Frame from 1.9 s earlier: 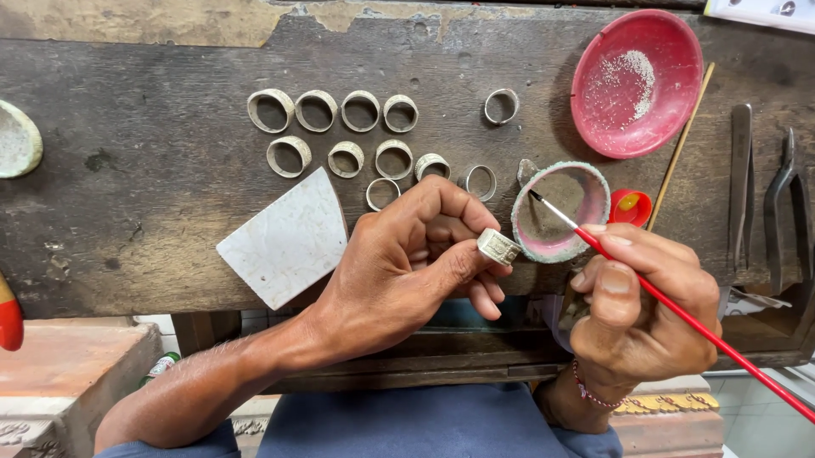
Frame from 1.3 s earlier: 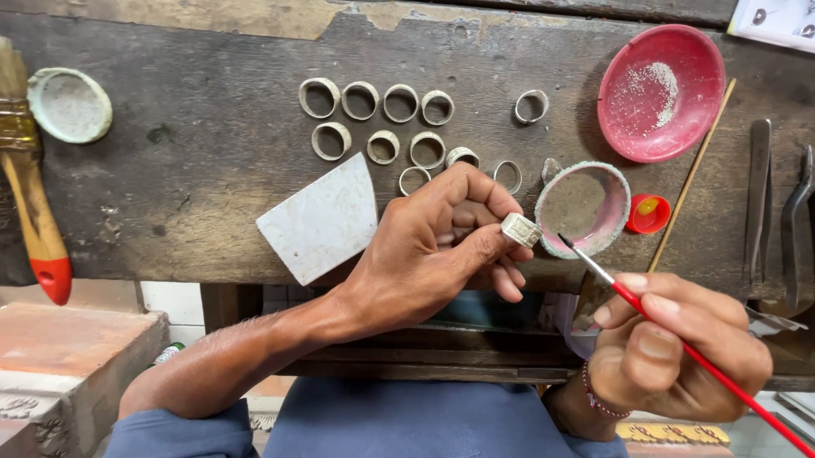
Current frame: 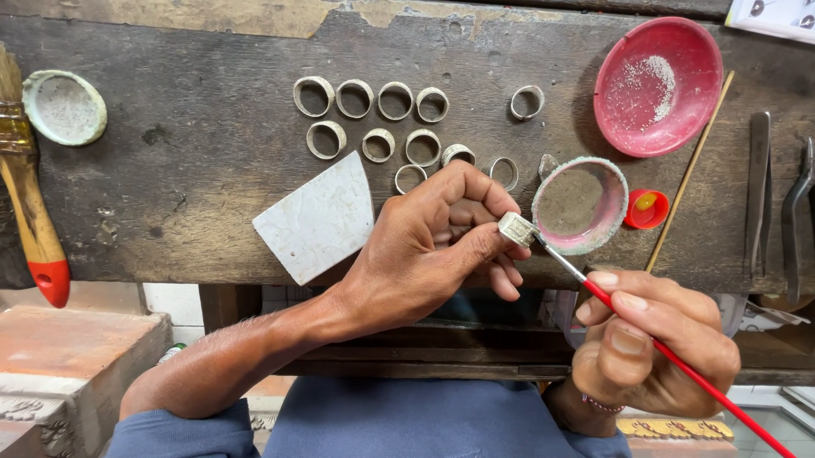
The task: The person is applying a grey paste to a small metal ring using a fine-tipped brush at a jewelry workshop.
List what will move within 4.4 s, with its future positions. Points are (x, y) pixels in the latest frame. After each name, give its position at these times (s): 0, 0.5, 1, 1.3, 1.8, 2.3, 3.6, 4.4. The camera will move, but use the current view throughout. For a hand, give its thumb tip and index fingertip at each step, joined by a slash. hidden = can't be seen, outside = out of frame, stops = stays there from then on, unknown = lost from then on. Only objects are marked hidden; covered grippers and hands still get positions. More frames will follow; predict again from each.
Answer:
thin red fine-tipped brush: (672, 356) (674, 358) (698, 303) (694, 298) (700, 307) (679, 357) (674, 358) (698, 339)
right hand: (636, 320)/(637, 313) (635, 325)/(640, 317) (644, 253)/(642, 244) (639, 251)/(637, 240) (661, 268)/(661, 261) (644, 325)/(646, 316) (632, 318)/(636, 315) (671, 302)/(662, 290)

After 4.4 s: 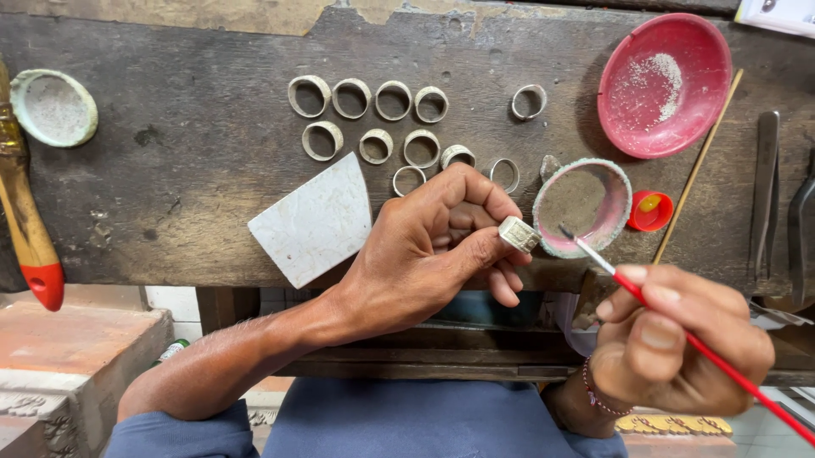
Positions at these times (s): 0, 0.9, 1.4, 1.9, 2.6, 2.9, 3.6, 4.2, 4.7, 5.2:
thin red fine-tipped brush: (700, 347) (692, 308) (700, 376) (675, 388) (672, 388) (698, 379) (692, 289) (687, 282) (715, 315) (692, 359)
right hand: (674, 310)/(665, 296) (638, 260)/(636, 247) (662, 340)/(669, 325) (634, 346)/(638, 331) (632, 345)/(635, 333) (676, 351)/(670, 330) (654, 258)/(641, 242) (649, 250)/(642, 236) (702, 300)/(678, 281) (668, 343)/(665, 317)

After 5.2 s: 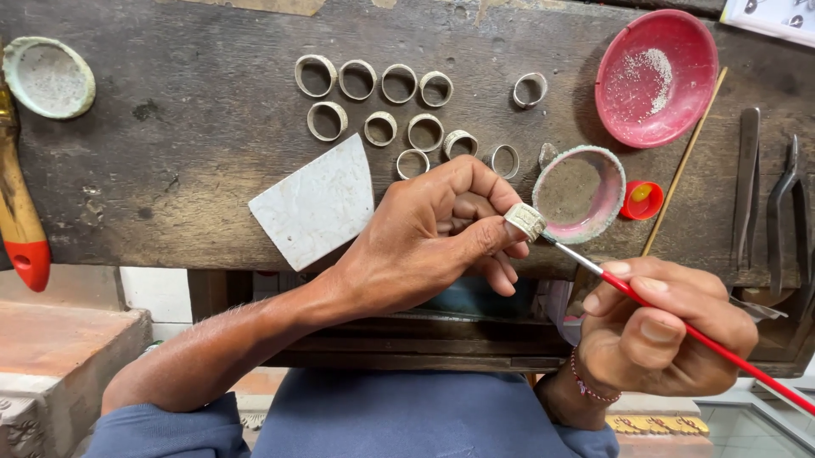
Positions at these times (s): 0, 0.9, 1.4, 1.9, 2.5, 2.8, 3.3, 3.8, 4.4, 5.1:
wide patterned silver ring: (525, 221) (525, 220) (522, 220) (523, 219) (503, 209) (504, 209) (506, 210) (507, 211) (506, 209) (509, 204)
thin red fine-tipped brush: (688, 329) (684, 325) (673, 341) (672, 343) (632, 358) (625, 350) (623, 346) (622, 343) (641, 348) (693, 274)
left hand: (514, 223)/(512, 220) (513, 223)/(514, 218) (515, 221)/(513, 215) (513, 219)/(515, 213) (496, 207)/(491, 192) (498, 206)/(494, 191) (495, 205)/(494, 194) (499, 207)/(494, 195) (500, 203)/(494, 192) (501, 197)/(496, 187)
right hand: (666, 314)/(661, 293) (663, 312)/(655, 292) (652, 321)/(651, 303) (655, 325)/(650, 305) (606, 328)/(613, 325) (603, 321)/(600, 313) (603, 323)/(600, 310) (603, 319)/(598, 308) (615, 324)/(617, 314) (648, 237)/(643, 225)

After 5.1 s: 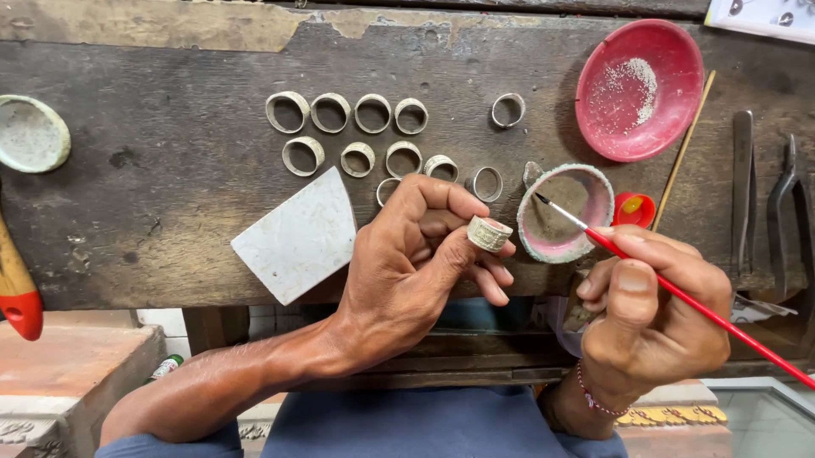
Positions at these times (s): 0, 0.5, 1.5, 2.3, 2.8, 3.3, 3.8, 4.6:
wide patterned silver ring: (489, 234) (491, 235) (494, 241) (496, 242) (496, 243) (496, 243) (497, 241) (503, 245)
thin red fine-tipped brush: (683, 296) (683, 290) (667, 353) (664, 354) (663, 353) (658, 351) (677, 349) (688, 295)
left hand: (480, 228)/(475, 215) (481, 227)/(478, 216) (482, 236)/(484, 223) (482, 237)/(484, 225) (484, 238)/(483, 225) (486, 236)/(485, 224) (488, 235)/(487, 225) (494, 246)/(488, 232)
right hand: (634, 260)/(630, 243) (640, 254)/(635, 239) (638, 324)/(639, 312) (633, 324)/(637, 314) (631, 323)/(633, 311) (626, 321)/(625, 310) (651, 323)/(651, 311) (641, 254)/(637, 240)

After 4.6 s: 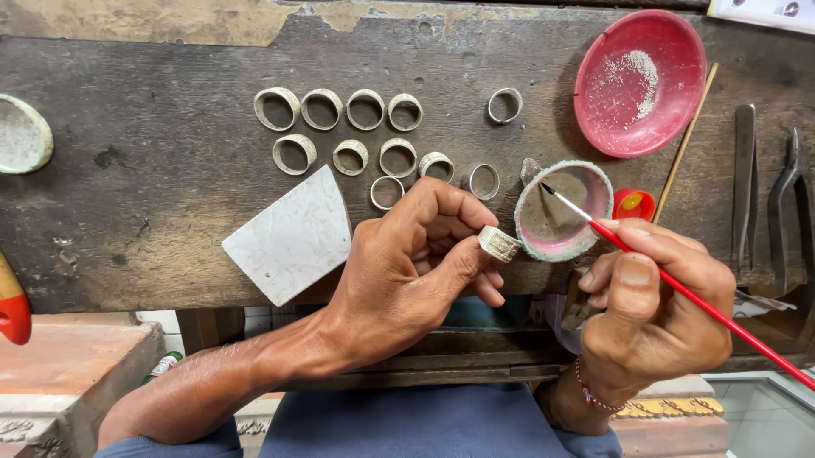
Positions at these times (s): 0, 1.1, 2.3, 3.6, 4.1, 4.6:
wide patterned silver ring: (499, 244) (499, 245) (500, 245) (509, 264) (519, 278) (535, 298)
thin red fine-tipped brush: (688, 294) (669, 362) (662, 359) (621, 298) (605, 298) (622, 305)
left hand: (490, 245)/(483, 230) (500, 251)/(483, 242) (498, 250)/(484, 243) (494, 266)/(491, 253) (513, 286)/(505, 266) (515, 316)/(522, 285)
right hand: (640, 253)/(636, 238) (640, 334)/(643, 326) (632, 331)/(635, 323) (557, 315)/(605, 276) (535, 299)/(586, 279) (557, 310)/(601, 288)

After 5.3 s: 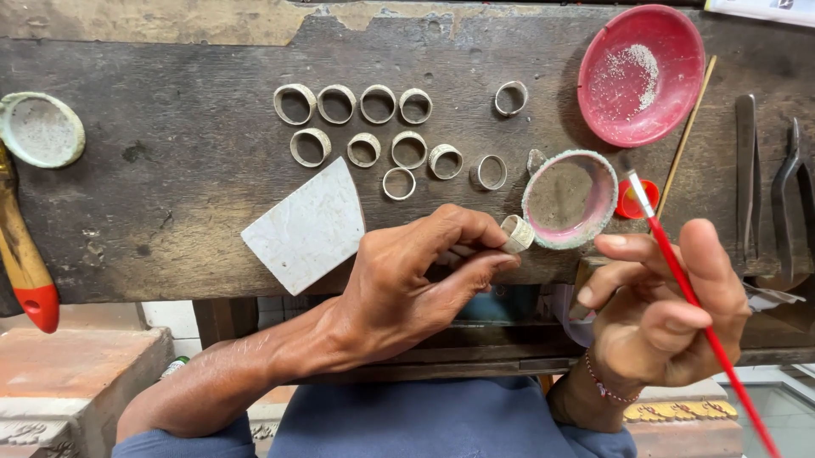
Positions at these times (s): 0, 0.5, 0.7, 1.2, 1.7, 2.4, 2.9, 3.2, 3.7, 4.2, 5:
wide patterned silver ring: (517, 234) (515, 222) (514, 219) (510, 216) (510, 214) (502, 216) (501, 219) stops
thin red fine-tipped brush: (700, 312) (693, 282) (682, 274) (678, 271) (676, 269) (674, 319) (651, 335) (646, 333) (636, 327) (638, 330) (651, 330)
left hand: (511, 265)/(503, 247) (509, 255)/(501, 236) (509, 250)/(499, 233) (503, 246)/(496, 226) (500, 244)/(497, 224) (496, 245)/(486, 234) (500, 245)/(485, 242) (502, 249)/(487, 242) (503, 249)/(487, 239) (503, 248)/(487, 241) (486, 246)/(484, 232)
right hand: (699, 315)/(709, 227) (659, 259)/(661, 248) (647, 248)/(645, 237) (643, 240)/(644, 233) (639, 236)/(637, 227) (653, 293)/(648, 283) (617, 305)/(614, 291) (611, 304)/(612, 287) (602, 300)/(607, 286) (606, 305)/(612, 291) (611, 296)/(616, 288)

